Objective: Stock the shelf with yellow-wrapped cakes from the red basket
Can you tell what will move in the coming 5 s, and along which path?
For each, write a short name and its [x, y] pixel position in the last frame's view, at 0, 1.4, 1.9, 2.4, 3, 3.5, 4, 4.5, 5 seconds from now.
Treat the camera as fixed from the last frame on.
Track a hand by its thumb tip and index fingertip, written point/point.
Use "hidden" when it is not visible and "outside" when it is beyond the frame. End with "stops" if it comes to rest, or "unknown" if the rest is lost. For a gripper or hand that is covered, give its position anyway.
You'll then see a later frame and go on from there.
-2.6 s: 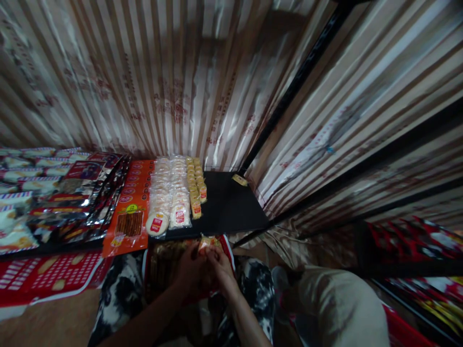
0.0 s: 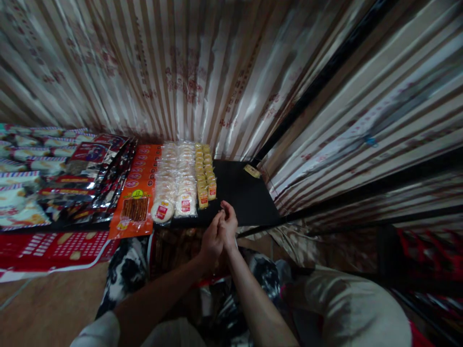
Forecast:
yellow-wrapped cake: hidden hidden hidden [209, 249] [216, 222] [218, 196] [212, 195] stops

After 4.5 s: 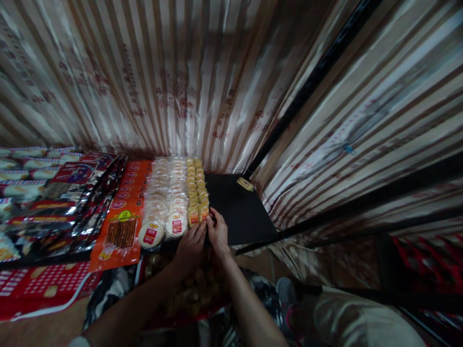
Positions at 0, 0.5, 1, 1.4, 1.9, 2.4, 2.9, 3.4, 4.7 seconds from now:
right hand: [209, 216]/[209, 209] [213, 205]/[209, 199] [214, 202]/[209, 196] [215, 195]/[207, 190] [218, 185]/[204, 182] [219, 179]/[206, 177] [216, 173]/[204, 171] [216, 168]/[203, 167] [239, 222]/[230, 219]

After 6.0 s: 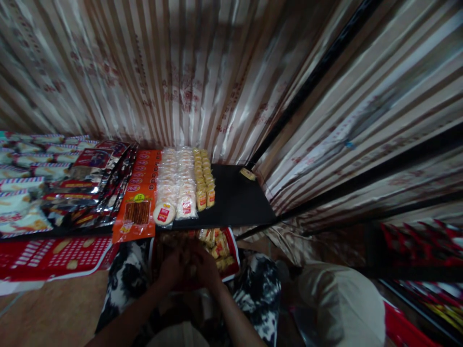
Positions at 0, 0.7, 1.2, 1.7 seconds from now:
yellow-wrapped cake: hidden [202, 240] [214, 240] [217, 225]
left hand: [184, 256]/[185, 255] [197, 239]/[194, 234] [214, 237]/[210, 230] unknown
right hand: [195, 258]/[189, 252] [207, 246]/[202, 246] [220, 237]/[212, 240] [223, 232]/[219, 227]

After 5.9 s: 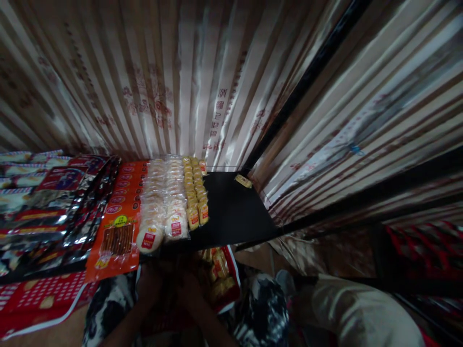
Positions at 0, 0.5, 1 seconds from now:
left hand: [152, 270]/[156, 268] [172, 291]/[177, 277] [199, 283]/[200, 283]
right hand: [176, 280]/[167, 274] [190, 270]/[184, 268] unknown

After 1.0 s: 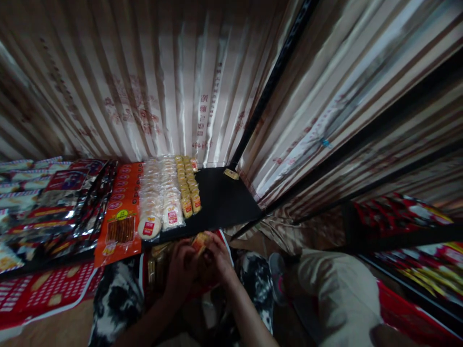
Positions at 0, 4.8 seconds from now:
yellow-wrapped cake: [200, 243] [195, 169]

